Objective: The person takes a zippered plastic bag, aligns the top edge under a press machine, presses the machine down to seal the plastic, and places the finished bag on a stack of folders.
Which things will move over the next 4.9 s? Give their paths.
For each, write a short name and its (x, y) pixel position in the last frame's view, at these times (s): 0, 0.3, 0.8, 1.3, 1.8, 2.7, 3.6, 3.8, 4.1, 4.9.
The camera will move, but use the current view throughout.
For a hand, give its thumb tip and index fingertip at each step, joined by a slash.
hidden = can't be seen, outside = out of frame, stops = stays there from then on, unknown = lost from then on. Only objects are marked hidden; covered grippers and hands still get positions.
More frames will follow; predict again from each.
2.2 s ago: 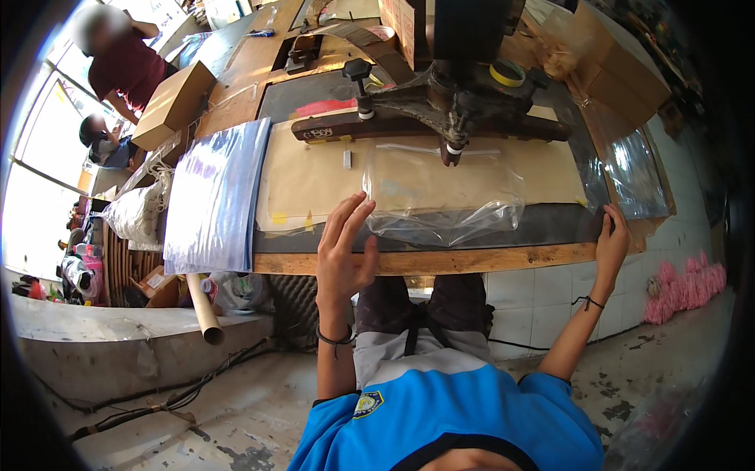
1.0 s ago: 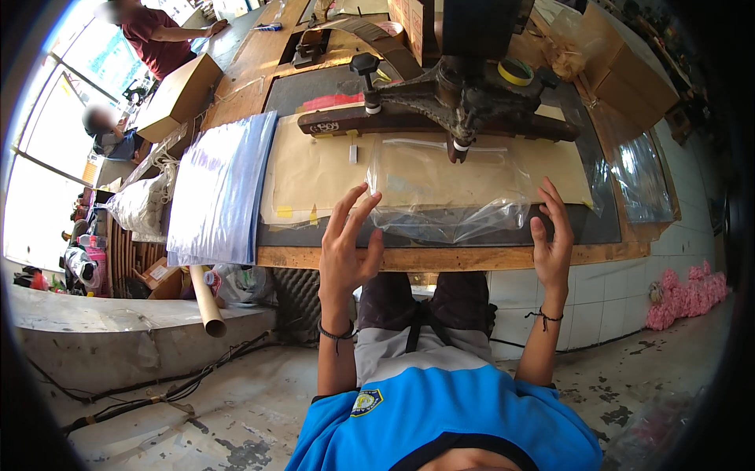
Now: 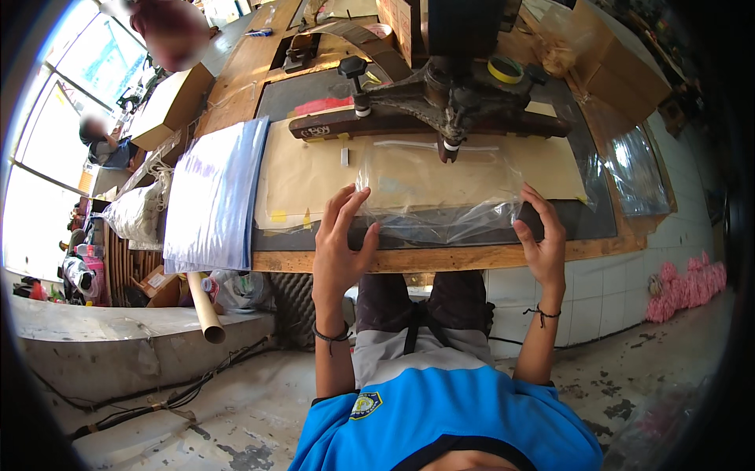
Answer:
clear zippered plastic bag: (440, 192) (440, 192) (440, 192) (443, 189) (445, 187) (442, 244) (357, 205) (248, 172) (212, 217) (205, 229)
left hand: (373, 225)/(366, 190) (374, 225)/(366, 191) (374, 225)/(366, 192) (378, 224)/(369, 182) (378, 210)/(368, 179) (364, 213)/(353, 193) (246, 210)/(260, 199) (153, 171)/(162, 156) (166, 147)/(167, 148) (188, 161)/(190, 167)
right hand: (514, 221)/(524, 194) (511, 223)/(524, 195) (509, 224)/(524, 196) (516, 218)/(524, 193) (524, 159)/(522, 164) (518, 233)/(506, 206) (470, 171)/(455, 175) (440, 179)/(431, 183) (265, 146)/(262, 95) (195, 144)/(204, 151)

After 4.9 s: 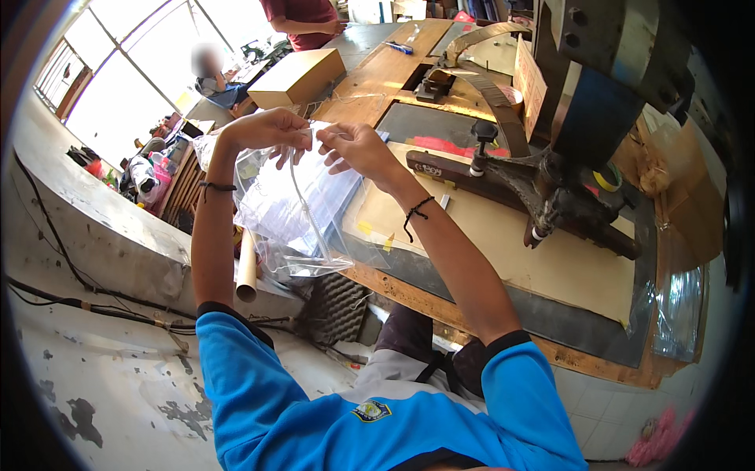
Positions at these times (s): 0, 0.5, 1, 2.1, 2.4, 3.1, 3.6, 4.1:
clear zippered plastic bag: (295, 206) (234, 128) (229, 95) (258, 92) (376, 19) (376, 19) (376, 19) hidden
left hand: (304, 140)/(303, 146) (201, 82)/(205, 83) (194, 74)/(190, 75) (237, 79)/(222, 80) (243, 67)/(240, 55) (344, 116)/(348, 109) (342, 124)/(347, 122) (341, 125)/(345, 122)
right hand: (319, 131)/(322, 138) (320, 202)/(322, 197) (323, 205)/(324, 199) (330, 201)/(331, 197) (317, 207)/(317, 203) (325, 192)/(323, 194) stops

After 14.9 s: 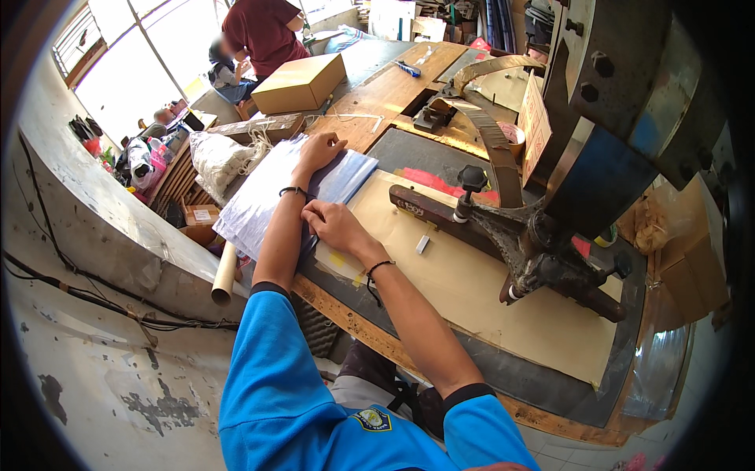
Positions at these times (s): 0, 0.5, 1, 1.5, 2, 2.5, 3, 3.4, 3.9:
left hand: (346, 143)/(337, 146) (346, 143)/(337, 146) (346, 143)/(337, 146) (351, 147)/(338, 149) (372, 165)/(368, 150) (372, 163)/(370, 151) (351, 212)/(355, 209) (450, 345)/(471, 311) (466, 336)/(479, 298)
right hand: (305, 213)/(306, 218) (306, 213)/(307, 217) (305, 213)/(306, 218) (316, 206)/(320, 205) (323, 214)/(328, 212) (596, 384)/(613, 374) (512, 400)/(549, 385) (484, 381)/(495, 365) (478, 333)/(490, 305)

